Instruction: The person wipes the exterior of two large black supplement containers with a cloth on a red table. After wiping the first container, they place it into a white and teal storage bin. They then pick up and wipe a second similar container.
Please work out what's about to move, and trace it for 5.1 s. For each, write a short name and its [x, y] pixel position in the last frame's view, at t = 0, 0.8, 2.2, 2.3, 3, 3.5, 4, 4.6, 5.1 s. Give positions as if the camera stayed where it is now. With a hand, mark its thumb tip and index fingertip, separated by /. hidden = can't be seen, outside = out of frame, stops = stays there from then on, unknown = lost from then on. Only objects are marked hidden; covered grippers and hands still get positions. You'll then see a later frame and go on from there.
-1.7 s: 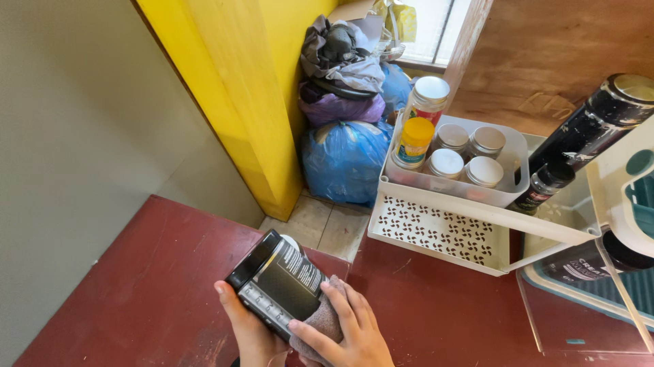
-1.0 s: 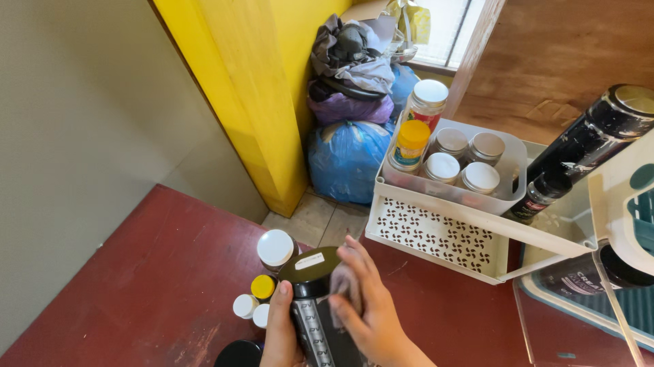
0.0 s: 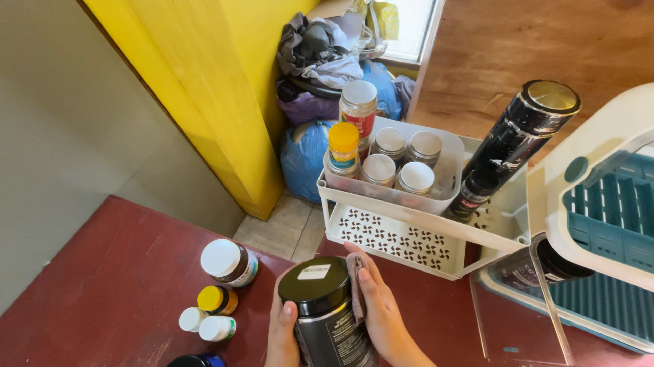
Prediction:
large black supplement container: [325, 316] [304, 302] [290, 312] [287, 311] [294, 309] [293, 312] [292, 320] [283, 306] [274, 300]
gray cleaning cloth: [357, 286] [323, 318] [339, 302] [337, 307] [306, 309] [313, 300] [322, 296] [295, 301] [286, 306]
left hand: [286, 301]/[305, 270] [261, 295]/[280, 271] [214, 309]/[256, 275] [213, 306]/[260, 275] [254, 307]/[285, 282] [259, 309]/[267, 269] [251, 312]/[275, 263] [276, 318]/[264, 260] [262, 304]/[253, 257]
right hand: [359, 274]/[348, 246] [304, 334]/[313, 298] [336, 303]/[326, 279] [330, 309]/[325, 279] [286, 336]/[288, 295] [293, 323]/[304, 274] [320, 294]/[322, 254] [305, 308]/[297, 264] [276, 325]/[273, 286]

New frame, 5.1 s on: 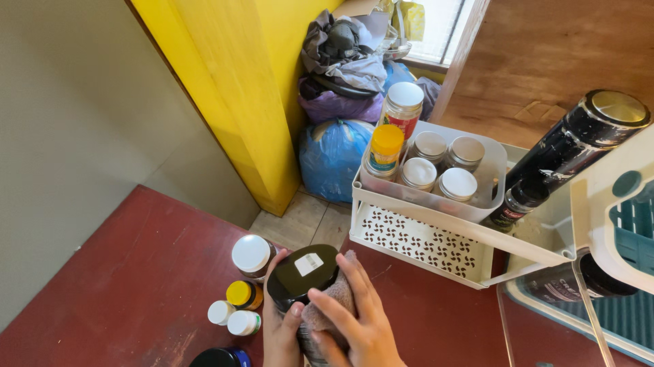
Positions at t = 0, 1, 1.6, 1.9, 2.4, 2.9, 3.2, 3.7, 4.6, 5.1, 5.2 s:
large black supplement container: [309, 301] [265, 290] [244, 299] [267, 301] [279, 311] [271, 315] [258, 306] [248, 296] [249, 296] [283, 307] [287, 308]
gray cleaning cloth: [330, 310] [302, 329] [301, 328] [285, 322] [297, 301] [298, 291] [274, 308] [261, 322] [286, 341] [310, 311] [312, 312]
left hand: [300, 305]/[284, 256] [221, 292]/[238, 253] [186, 300]/[214, 247] [231, 304]/[254, 265] [247, 294]/[263, 263] [230, 305]/[256, 253] [221, 306]/[251, 254] [207, 292]/[237, 247] [176, 290]/[219, 254] [243, 307]/[262, 251] [250, 305]/[256, 252]
right hand: [319, 329]/[318, 289] [291, 345]/[290, 315] [292, 330]/[303, 279] [273, 344]/[286, 289] [286, 309]/[290, 270] [292, 291]/[301, 251] [265, 319]/[278, 272] [247, 339]/[246, 302] [277, 354]/[275, 323] [289, 336]/[304, 283] [292, 334]/[306, 281]

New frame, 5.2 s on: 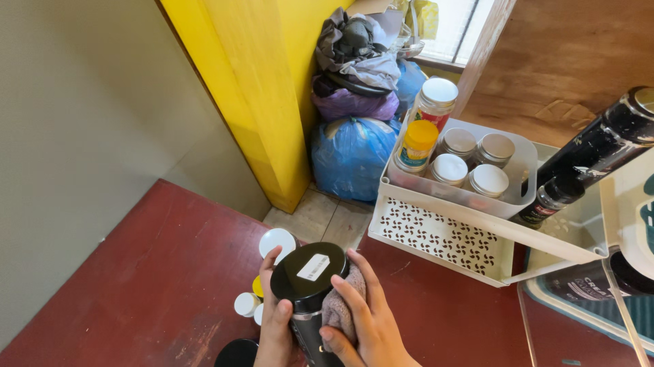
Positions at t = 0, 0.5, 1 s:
large black supplement container: [316, 301] [318, 299] [340, 317]
gray cleaning cloth: [342, 305] [337, 300] [370, 278]
left hand: [283, 297]/[282, 245] [279, 288]/[287, 257] [304, 315]/[309, 258]
right hand: [323, 326]/[336, 274] [316, 323]/[324, 277] [378, 262]/[354, 241]

